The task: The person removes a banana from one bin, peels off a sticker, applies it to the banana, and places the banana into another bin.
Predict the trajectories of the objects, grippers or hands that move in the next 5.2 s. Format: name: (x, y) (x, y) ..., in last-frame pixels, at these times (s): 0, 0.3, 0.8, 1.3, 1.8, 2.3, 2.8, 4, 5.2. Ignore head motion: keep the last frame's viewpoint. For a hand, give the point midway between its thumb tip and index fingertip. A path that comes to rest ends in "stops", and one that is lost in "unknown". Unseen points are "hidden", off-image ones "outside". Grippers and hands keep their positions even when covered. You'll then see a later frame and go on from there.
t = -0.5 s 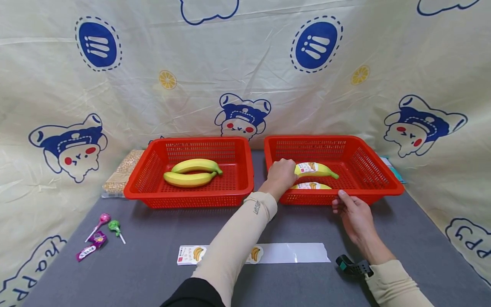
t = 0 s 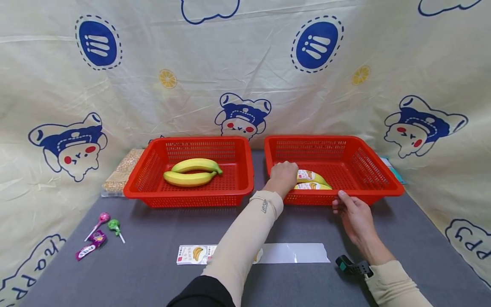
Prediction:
yellow banana with green stem: (189, 179) (189, 179) (189, 179) (189, 179) (189, 179) (189, 179) (189, 179) (192, 181) (199, 176)
left hand: (303, 177) (302, 177) (305, 173) (297, 172) (264, 182) (228, 179) (201, 170) (192, 183) (199, 182)
right hand: (343, 193) (343, 193) (342, 193) (328, 202) (291, 205) (264, 194) (251, 182) stops

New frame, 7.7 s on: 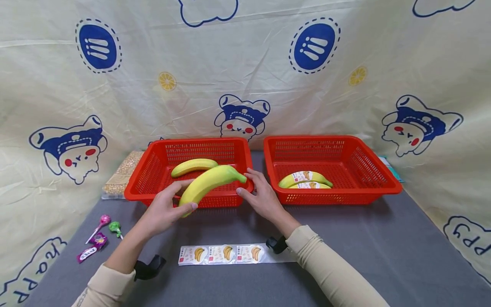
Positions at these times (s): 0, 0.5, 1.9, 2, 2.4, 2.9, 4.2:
yellow banana with green stem: (209, 181) (222, 219) (247, 216) stops
left hand: (206, 193) (217, 223) (245, 216) (244, 215) (240, 219) (239, 242) (241, 254)
right hand: (249, 182) (250, 182) (250, 182) (251, 182) (258, 198) (262, 233) (262, 251)

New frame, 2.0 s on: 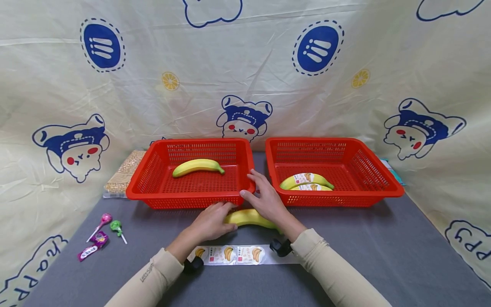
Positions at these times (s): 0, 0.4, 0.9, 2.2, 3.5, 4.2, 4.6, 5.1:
white banana-print sticker: (251, 255) (251, 255) (251, 255) (251, 255) (252, 256) (251, 257) (263, 252) (257, 243)
left hand: (245, 216) (241, 220) (240, 243) (242, 254) (244, 255) (244, 255) (247, 252) (261, 245)
right hand: (253, 183) (259, 199) (263, 234) (263, 253) (267, 255) (270, 256) (276, 248) (271, 240)

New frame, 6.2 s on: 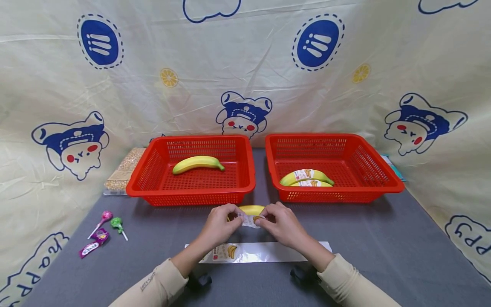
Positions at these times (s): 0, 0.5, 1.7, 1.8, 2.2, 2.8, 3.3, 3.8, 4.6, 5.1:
white banana-print sticker: (250, 220) (247, 211) (249, 210) (248, 210) (249, 210) (252, 218) stops
right hand: (266, 221) (263, 210) (266, 211) (266, 210) (265, 208) (270, 217) (268, 217) stops

